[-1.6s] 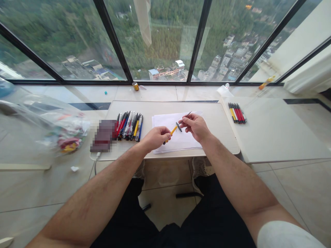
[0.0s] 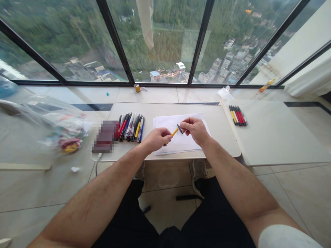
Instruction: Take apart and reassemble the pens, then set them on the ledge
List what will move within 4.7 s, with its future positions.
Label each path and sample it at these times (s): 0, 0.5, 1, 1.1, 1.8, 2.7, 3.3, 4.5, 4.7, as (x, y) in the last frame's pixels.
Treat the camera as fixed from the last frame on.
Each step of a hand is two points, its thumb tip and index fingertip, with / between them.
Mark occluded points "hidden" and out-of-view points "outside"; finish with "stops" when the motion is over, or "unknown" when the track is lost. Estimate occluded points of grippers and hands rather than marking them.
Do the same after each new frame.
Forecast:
yellow pen barrel: (173, 134) (173, 133) (173, 134) (173, 134) (171, 132) (167, 129) (167, 128) (169, 132) (169, 132)
thin ink refill: (182, 126) (182, 124) (181, 126) (181, 126) (179, 126) (174, 119) (174, 119) (178, 123) (179, 123)
left hand: (172, 138)/(171, 138) (173, 138)/(171, 138) (173, 137)/(171, 138) (173, 138)/(172, 139) (171, 137)/(169, 137) (167, 133)/(166, 133) (166, 133)/(165, 134) (168, 135)/(167, 136) (168, 135)/(168, 136)
right hand: (180, 124)/(182, 125) (183, 121)/(185, 122) (181, 122)/(184, 124) (181, 122)/(183, 124) (179, 124)/(181, 126) (176, 130)/(178, 131) (177, 130)/(178, 130) (191, 118)/(190, 112) (190, 119)/(190, 116)

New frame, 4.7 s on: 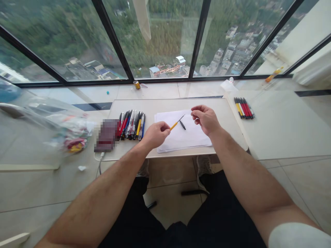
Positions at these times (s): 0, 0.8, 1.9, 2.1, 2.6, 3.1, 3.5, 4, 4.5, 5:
black pen grip tip: (183, 125) (183, 125) (183, 125) (183, 125) (183, 125) (182, 121) (194, 108) (192, 108) (188, 110) (181, 115)
small pen spring: (189, 114) (187, 115) (183, 116) (183, 116) (182, 114) (182, 114) (182, 115) (184, 115) hidden hidden
right hand: (192, 114)/(192, 111) (189, 113)/(188, 112) (182, 118)/(183, 114) (182, 119)/(182, 114) (186, 121)/(187, 123) (183, 124)/(183, 122) (194, 109)/(195, 109) (192, 110)/(192, 109) (188, 112)/(188, 111) (181, 117)/(182, 116)

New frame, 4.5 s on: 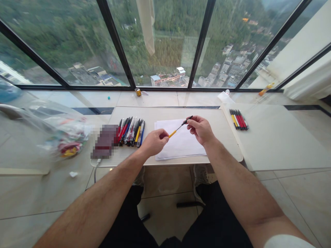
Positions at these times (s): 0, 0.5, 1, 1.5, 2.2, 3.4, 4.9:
black pen grip tip: (187, 120) (181, 124) (180, 125) (181, 125) (179, 127) stops
right hand: (187, 121)/(187, 120) (181, 126)/(181, 125) (180, 126)/(181, 125) (180, 126)/(181, 126) stops

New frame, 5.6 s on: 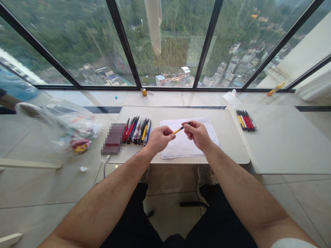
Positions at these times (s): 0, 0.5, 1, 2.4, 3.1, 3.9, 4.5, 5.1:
black pen grip tip: (184, 127) (184, 127) (184, 127) (185, 126) (185, 126) (186, 126) (171, 116) (171, 116)
right hand: (184, 125)/(185, 127) (183, 126)/(183, 126) (184, 126)/(184, 126) (185, 123)/(188, 128) (188, 122)/(185, 122) (187, 121)/(186, 122) (172, 147)/(171, 126) (173, 143)/(170, 130)

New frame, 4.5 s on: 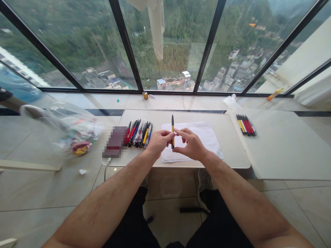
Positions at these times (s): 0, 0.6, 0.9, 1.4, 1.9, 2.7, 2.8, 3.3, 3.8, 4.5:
yellow pen barrel: (173, 136) (173, 136) (173, 136) (173, 137) (173, 136) (210, 124) (214, 120) (207, 123) (204, 125) (204, 125)
black pen grip tip: (173, 120) (173, 120) (173, 120) (173, 120) (172, 121) (202, 120) (201, 120) (196, 124) stops
left hand: (177, 134)/(175, 137) (176, 135)/(174, 138) (176, 135)/(175, 138) (176, 135)/(174, 139) (176, 134)/(175, 138) (178, 143)/(178, 144) (179, 145)/(178, 146) (179, 146)/(178, 147) (179, 146)/(178, 149) (179, 146)/(177, 150)
right hand: (173, 150)/(173, 130) (174, 147)/(172, 133) (174, 148)/(172, 134) (174, 149)/(172, 134) (177, 146)/(173, 132) (201, 121)/(201, 119) (202, 119)/(202, 118) (197, 123)/(196, 123) stops

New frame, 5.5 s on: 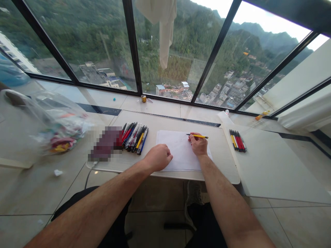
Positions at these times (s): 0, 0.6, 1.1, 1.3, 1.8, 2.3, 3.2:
yellow pen barrel: (200, 136) (200, 137) (202, 137) (195, 139) (180, 141) (182, 143) (181, 144)
left hand: (172, 155)/(171, 159) (172, 155)/(171, 158) (172, 156)/(170, 159) (172, 155)/(170, 157) (175, 148)/(175, 149) (176, 153)/(177, 153) (175, 153)/(175, 155)

